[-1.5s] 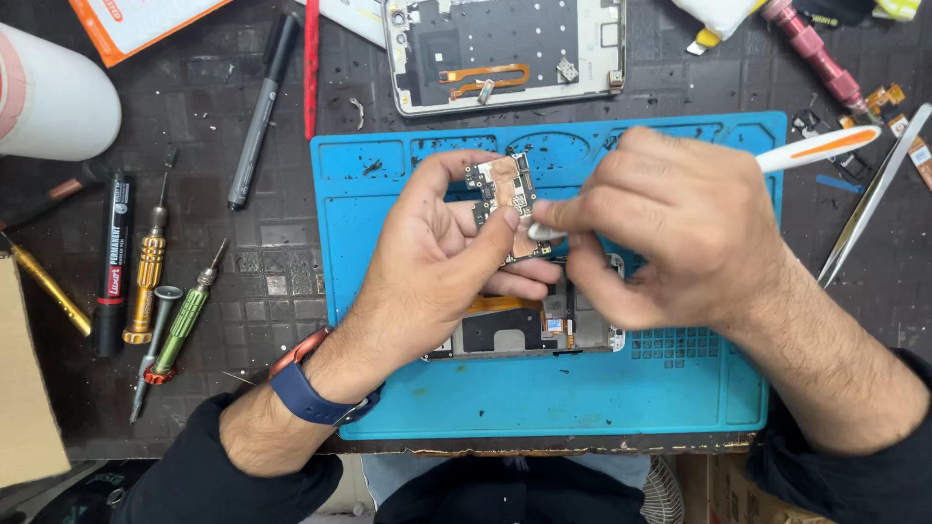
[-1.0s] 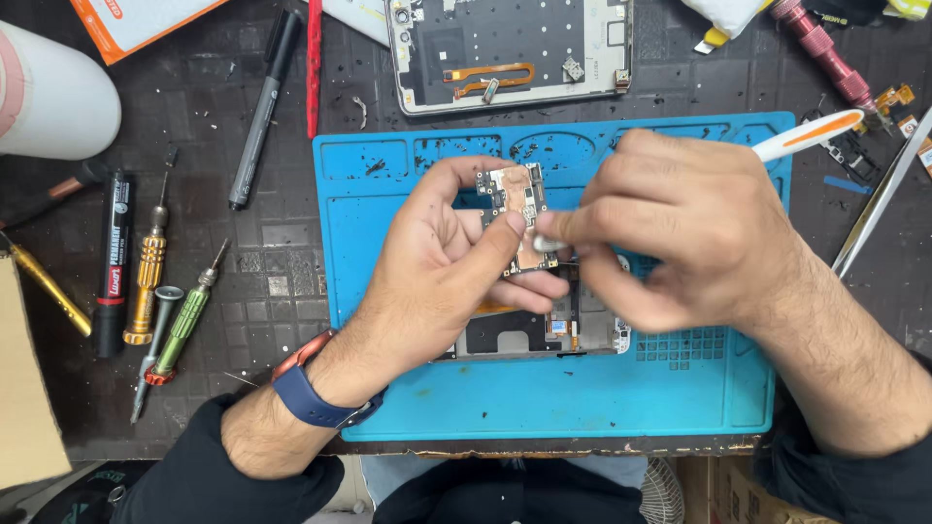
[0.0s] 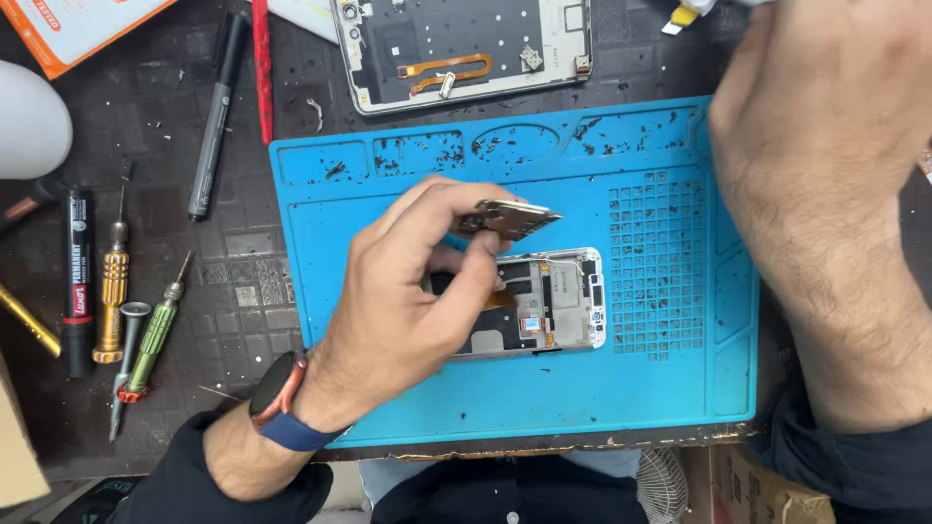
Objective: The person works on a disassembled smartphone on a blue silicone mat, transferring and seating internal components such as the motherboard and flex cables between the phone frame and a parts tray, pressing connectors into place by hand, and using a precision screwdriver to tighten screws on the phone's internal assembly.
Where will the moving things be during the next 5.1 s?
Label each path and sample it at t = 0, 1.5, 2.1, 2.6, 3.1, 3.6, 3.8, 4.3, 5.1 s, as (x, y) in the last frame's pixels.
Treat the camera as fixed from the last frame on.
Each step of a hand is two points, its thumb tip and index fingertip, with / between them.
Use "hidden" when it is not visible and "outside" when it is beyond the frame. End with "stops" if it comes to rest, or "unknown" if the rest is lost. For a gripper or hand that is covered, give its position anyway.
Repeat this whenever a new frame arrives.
phone motherboard with copper foil: (507, 218) (533, 207) (541, 199) (596, 107) (600, 105) (676, 72) (624, 113) (555, 169) (541, 197)
white smartphone frame: (510, 306) (510, 306) (510, 306) (510, 306) (514, 315) (495, 275) (513, 275) (526, 273) (523, 268)
left hand: (486, 244)/(502, 206) (512, 254)/(504, 231) (509, 260)/(507, 230) (569, 386)/(531, 211) (544, 368)/(530, 258) (545, 336)/(522, 212) (550, 318)/(527, 201) (538, 292)/(529, 218) (523, 303)/(534, 198)
right hand: (783, 68)/(775, 53) (556, 199)/(590, 212) (567, 220)/(612, 233) (653, 144)/(673, 140) (674, 143)/(676, 129) (700, 113)/(754, 55) (672, 132)/(719, 80) (606, 165)/(610, 117) (600, 177)/(603, 156)

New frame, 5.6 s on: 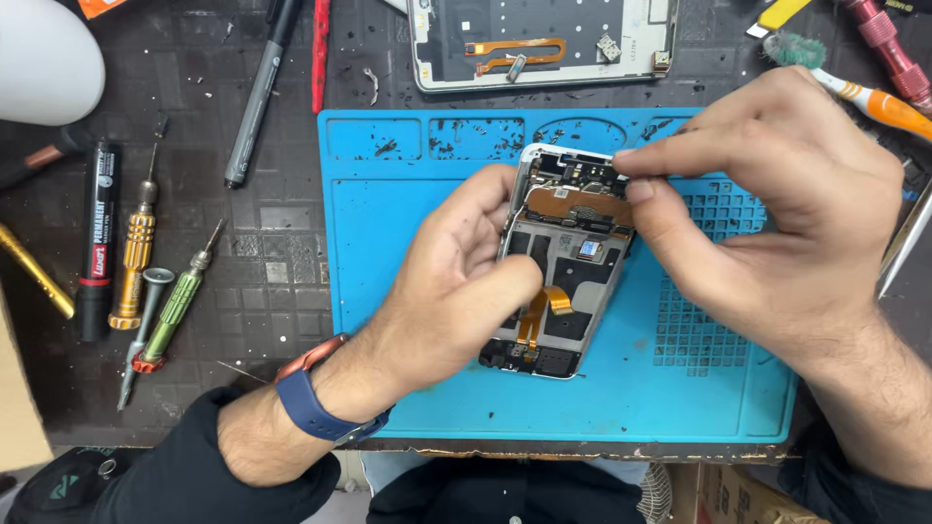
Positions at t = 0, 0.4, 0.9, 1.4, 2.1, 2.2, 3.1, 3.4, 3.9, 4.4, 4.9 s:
phone motherboard with copper foil: (580, 198) (577, 200) (573, 202) (573, 205) (567, 214) (569, 213) (569, 210) stops
white smartphone frame: (561, 265) (558, 266) (556, 268) (556, 271) stops
left hand: (529, 268)/(567, 195) (524, 200)/(555, 216) (539, 212)/(562, 207) (541, 221)/(556, 212) (545, 231)/(572, 217) (541, 230)/(567, 215) (553, 256)/(556, 187) (554, 249)/(558, 182) (557, 244)/(557, 177) (565, 249)/(563, 185) (563, 247)/(557, 172)
right hand: (647, 178)/(642, 153) (642, 183)/(635, 155) (646, 175)/(651, 146) (627, 197)/(620, 169) (621, 209)/(621, 186) (625, 199)/(622, 178) (641, 195)/(645, 173) (643, 192)/(648, 174) (646, 188)/(642, 166) (641, 184)/(640, 175) (641, 180)/(639, 169)

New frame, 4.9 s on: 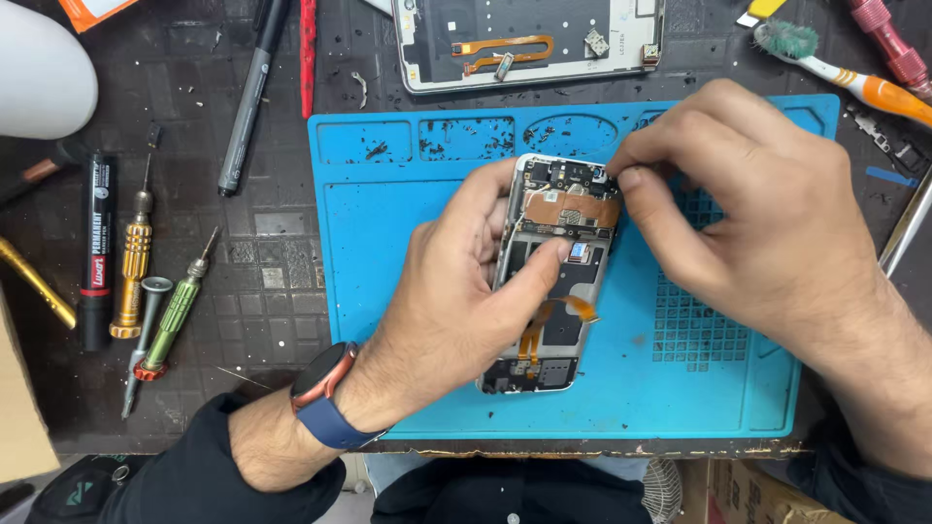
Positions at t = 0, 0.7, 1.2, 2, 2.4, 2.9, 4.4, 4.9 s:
left hand: (561, 244)/(553, 169) (564, 247)/(547, 164) (562, 247)/(556, 164) (567, 253)/(553, 152) (565, 251)/(551, 156) (556, 263)/(545, 153) (542, 240)/(526, 142) (550, 241)/(540, 143)
right hand: (638, 174)/(636, 163) (645, 196)/(636, 182) (601, 248)/(615, 181) (633, 196)/(625, 187) (620, 223)/(618, 194) (603, 256)/(615, 182) (603, 234)/(551, 164) (605, 247)/(538, 189)

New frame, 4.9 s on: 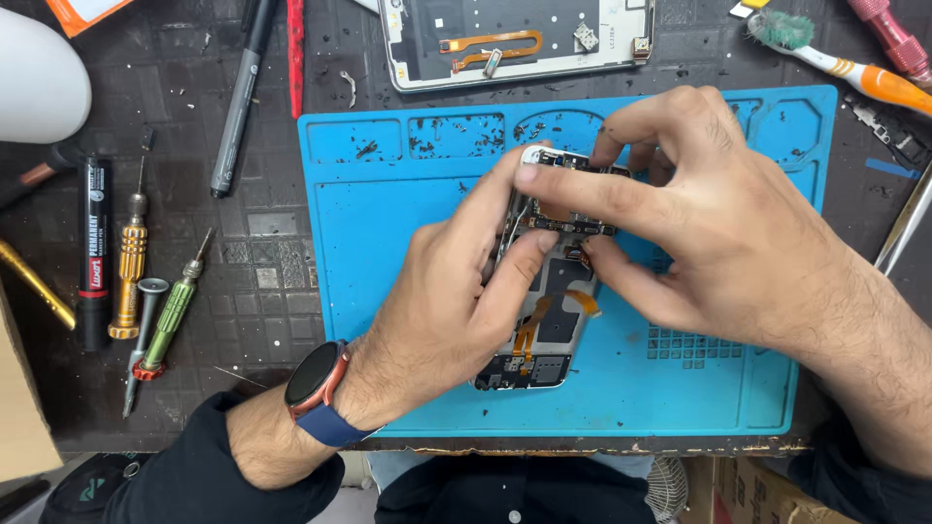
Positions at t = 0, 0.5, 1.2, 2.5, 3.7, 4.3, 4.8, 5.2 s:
left hand: (545, 238)/(535, 139) (540, 244)/(537, 144) (542, 247)/(533, 152) (532, 225)/(533, 179) (533, 219)/(531, 192) (537, 225)/(532, 191) (533, 224)/(518, 215) (552, 235)/(526, 218)
right hand: (602, 244)/(533, 186) (597, 247)/(536, 202) (597, 251)/(527, 191) (586, 261)/(554, 160) (625, 203)/(621, 214) (618, 206)/(613, 216) (608, 266)/(607, 215) (605, 249)/(605, 206)

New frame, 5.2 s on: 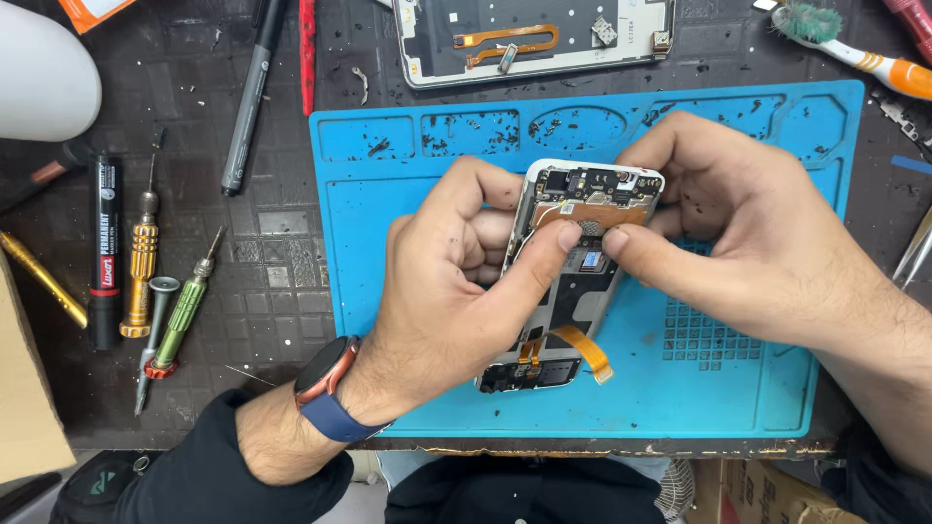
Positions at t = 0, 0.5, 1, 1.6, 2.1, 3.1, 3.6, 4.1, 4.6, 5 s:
phone motherboard with copper foil: (593, 208) (590, 206) (593, 203) (609, 190) (609, 192) (605, 195) (609, 196) (604, 204) stops
white smartphone frame: (566, 278) (562, 275) (564, 269) (576, 259) (576, 259) (572, 261) (575, 263) (571, 267) stops
left hand: (564, 234)/(537, 217) (561, 229)/(533, 209) (559, 226)/(540, 198) (530, 231)/(578, 153) (540, 212)/(578, 160) (534, 213)/(573, 157) (545, 224)/(569, 158) (534, 215)/(574, 175) (530, 218)/(572, 190) (526, 221)/(569, 184)
right hand: (617, 248)/(618, 204) (603, 249)/(610, 204) (604, 242)/(607, 211) (614, 229)/(617, 195) (614, 228)/(617, 197) (610, 233)/(610, 203) (612, 235)/(614, 203) (610, 242)/(614, 213) stops

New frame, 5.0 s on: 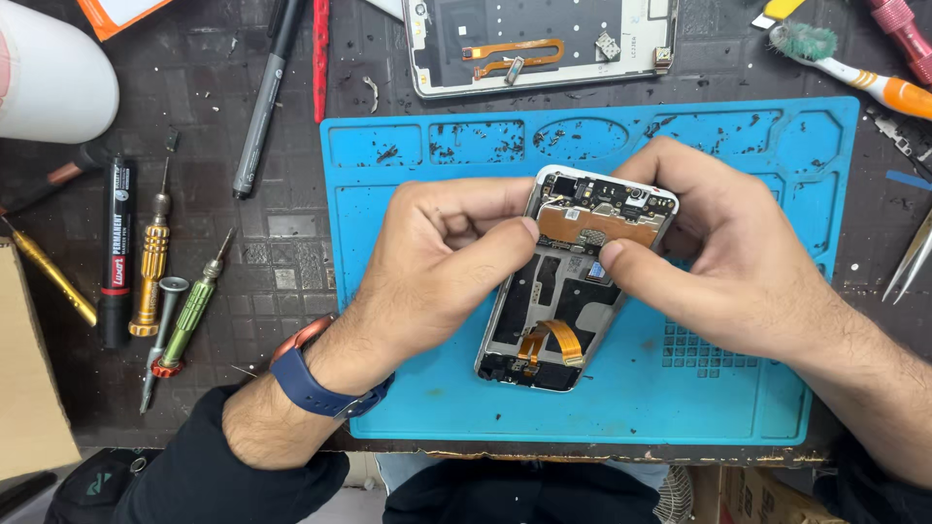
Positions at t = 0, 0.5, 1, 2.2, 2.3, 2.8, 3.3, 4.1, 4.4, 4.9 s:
phone motherboard with copper foil: (601, 217) (600, 219) (602, 223) (604, 245) (616, 245) (637, 251) (621, 270) (604, 232) stops
white smartphone frame: (571, 278) (570, 279) (569, 282) (570, 296) (577, 296) (597, 301) (560, 299) (554, 280) stops
left hand: (529, 228)/(571, 193) (526, 224)/(566, 193) (537, 204)/(565, 193) (549, 231)/(571, 218) (558, 230)/(583, 216) (555, 280)/(603, 189) (542, 264)/(594, 207) (557, 228)/(572, 198) (559, 235)/(575, 204) (555, 214)/(573, 207)
right hand: (612, 254)/(613, 227) (610, 256)/(612, 227) (607, 261)/(610, 229) (726, 174)/(684, 173) (799, 110)/(753, 126) (772, 82)/(785, 72) (675, 91)/(663, 52) (754, 54)/(728, 30) (700, 65)/(666, 32) (684, 62)/(683, 52)

